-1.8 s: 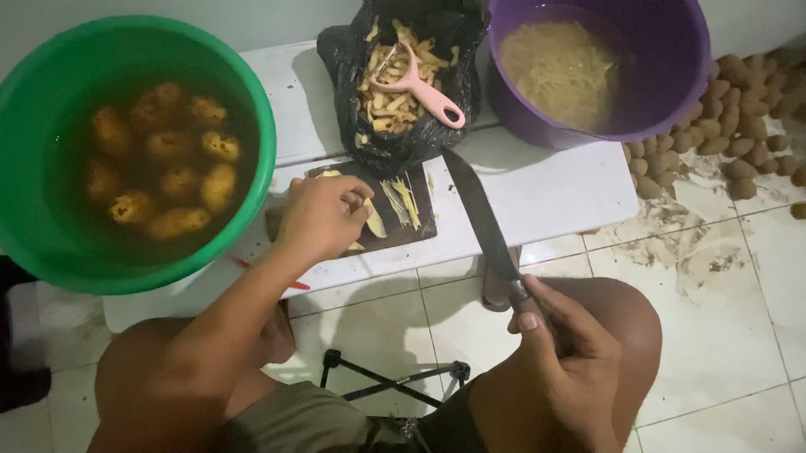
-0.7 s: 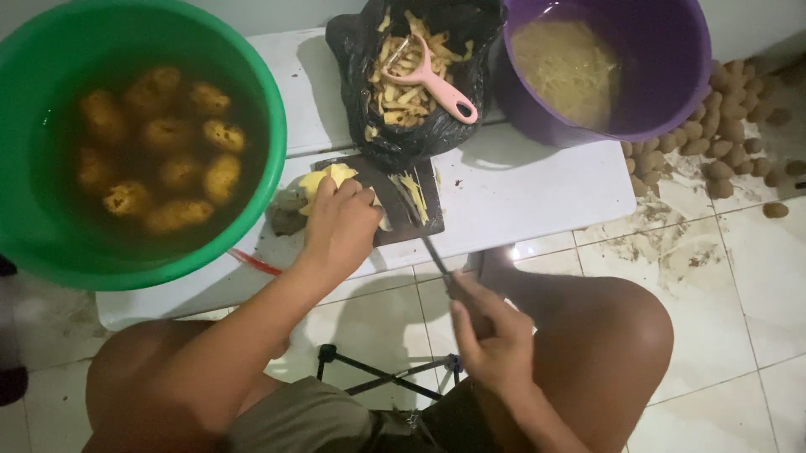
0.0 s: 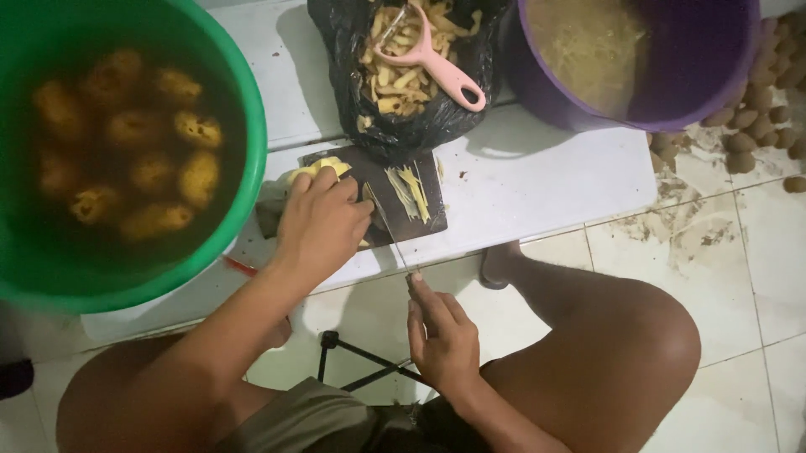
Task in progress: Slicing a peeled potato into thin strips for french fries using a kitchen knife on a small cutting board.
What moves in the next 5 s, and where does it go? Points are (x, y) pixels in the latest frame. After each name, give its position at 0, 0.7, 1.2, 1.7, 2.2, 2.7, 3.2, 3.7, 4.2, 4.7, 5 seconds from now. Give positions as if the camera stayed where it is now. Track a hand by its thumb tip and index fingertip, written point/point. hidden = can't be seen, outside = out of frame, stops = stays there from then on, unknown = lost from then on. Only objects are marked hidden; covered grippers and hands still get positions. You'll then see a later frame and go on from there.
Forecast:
kitchen knife with dark handle: (399, 254) (400, 253) (413, 260) (399, 257) (396, 256) (415, 258) (399, 258) (396, 256) (405, 269) (421, 255) (406, 258)
right hand: (416, 308)/(415, 279) (412, 302)/(414, 270) (430, 317)/(432, 289) (413, 312)/(415, 282) (409, 310)/(412, 279) (429, 311)/(433, 283) (413, 314)/(416, 284) (410, 309)/(413, 276) (423, 331)/(428, 301) (435, 313)/(443, 285) (423, 315)/(425, 286)

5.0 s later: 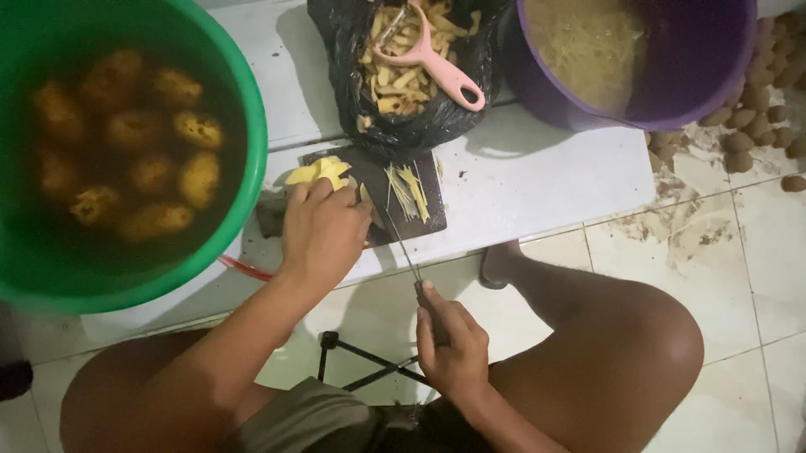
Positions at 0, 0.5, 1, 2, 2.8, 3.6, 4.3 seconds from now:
kitchen knife with dark handle: (408, 258) (411, 259) (431, 265) (393, 260) (393, 255) (394, 258) (405, 261)
right hand: (425, 315)/(427, 286) (428, 316)/(430, 288) (448, 327)/(452, 300) (402, 312)/(404, 278) (402, 310)/(408, 275) (405, 315)/(412, 280) (415, 315)/(418, 283)

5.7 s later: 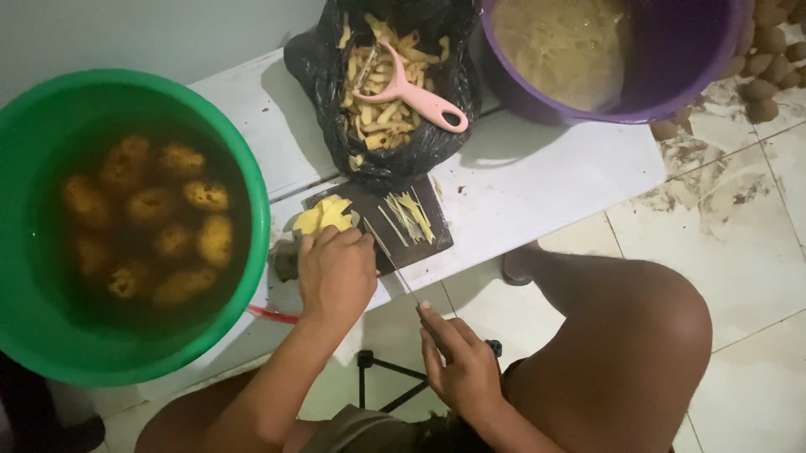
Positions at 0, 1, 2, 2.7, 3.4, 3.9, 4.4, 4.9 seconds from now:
kitchen knife with dark handle: (405, 284) (412, 290) (408, 292) (408, 291) (405, 291) (404, 290) (426, 296) (430, 303)
left hand: (362, 245)/(364, 261) (365, 250)/(370, 253) (368, 250)/(368, 252) (362, 249)/(362, 262) (361, 251)/(362, 258) (360, 252)/(362, 258) (360, 251)/(360, 264) (343, 256)/(373, 230)
right hand: (425, 336)/(423, 307) (430, 342)/(432, 310) (425, 346)/(427, 313) (427, 347)/(428, 315) (425, 348)/(425, 315) (422, 344)/(422, 311) (448, 351)/(448, 320) (449, 349)/(442, 328)

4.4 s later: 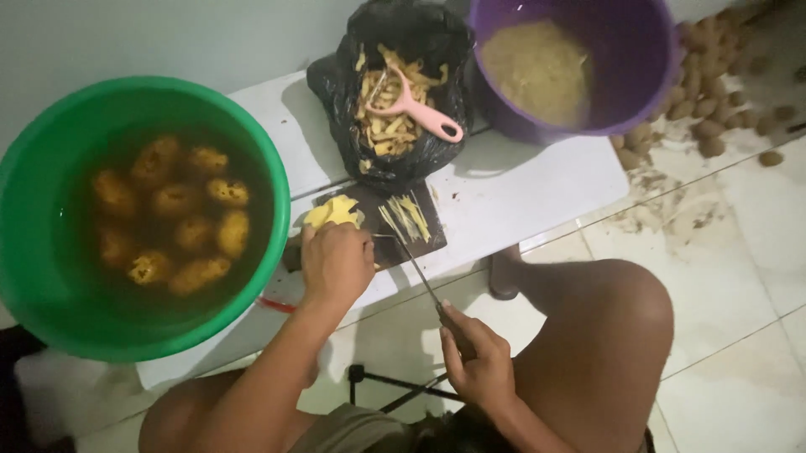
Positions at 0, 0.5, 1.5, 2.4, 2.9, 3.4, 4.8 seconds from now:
kitchen knife with dark handle: (426, 283) (430, 289) (416, 301) (428, 288) (430, 285) (442, 287) (433, 288)
left hand: (366, 246)/(365, 258) (351, 247)/(378, 225) (350, 226)/(372, 209) (345, 218)/(346, 207) (335, 235)/(350, 231) (326, 237)/(351, 220) (358, 234)/(356, 246)
right hand: (446, 334)/(446, 304) (447, 332)/(441, 310) (441, 342)/(438, 312) (446, 324)/(448, 298) (451, 325)/(450, 299) (460, 324)/(456, 297) (441, 327)/(445, 294)

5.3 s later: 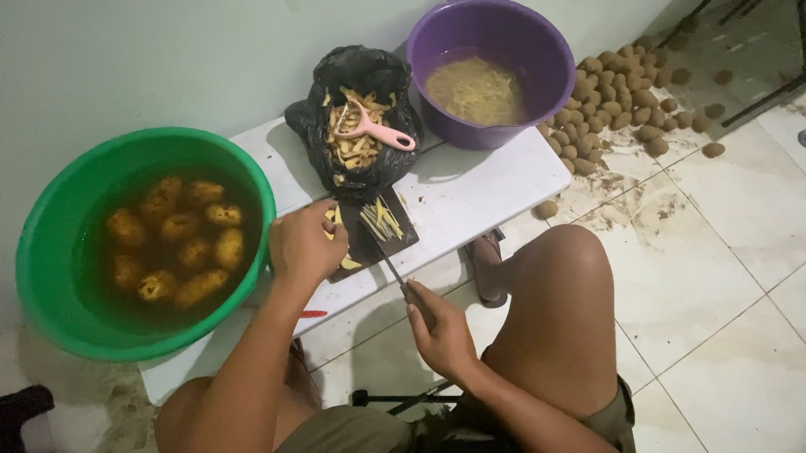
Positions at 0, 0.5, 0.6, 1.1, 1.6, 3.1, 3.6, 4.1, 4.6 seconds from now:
kitchen knife with dark handle: (397, 274) (407, 271) (409, 270) (409, 272) (417, 267) (399, 265) stops
thin potato slice: (338, 220) (345, 230) (350, 234) (355, 238) (362, 237) (371, 238) stops
left hand: (337, 228)/(338, 205) (338, 231)/(340, 208) (341, 235)/(343, 213) (346, 238)/(347, 218) (354, 237)/(351, 220) (353, 244)/(359, 246) (351, 245)/(360, 248) (351, 245)/(357, 255) (352, 249)/(363, 242)
right hand: (410, 307)/(410, 280) (425, 309)/(422, 280) (425, 308)/(424, 279) (427, 307)/(423, 281) (434, 303)/(433, 276) (419, 299)/(411, 271) stops

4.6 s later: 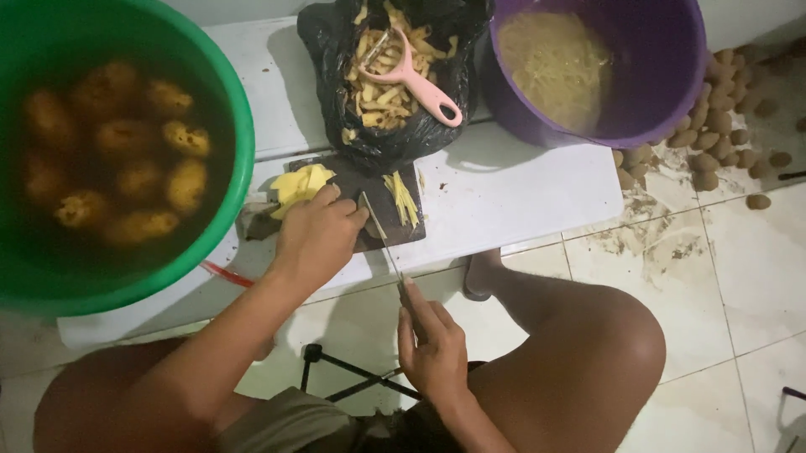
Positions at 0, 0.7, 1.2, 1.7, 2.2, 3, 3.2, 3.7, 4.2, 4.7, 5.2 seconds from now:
left hand: (344, 224)/(360, 218) (342, 225)/(359, 216) (342, 224)/(352, 230) (339, 228)/(358, 218) (342, 227)/(353, 227) (339, 232)/(354, 229) (344, 228)/(354, 228) (337, 226)/(350, 234) (337, 228)/(351, 227) (341, 225)/(346, 237) (346, 223)/(347, 235)
right hand: (405, 315)/(408, 278) (406, 319)/(407, 287) (401, 318)/(404, 284) (412, 323)/(415, 293) (404, 322)/(405, 290) (409, 321)/(415, 293) (401, 325)/(407, 294) (401, 323)/(402, 290) (406, 322)/(410, 292) (399, 323)/(405, 292) (395, 324)/(403, 292)

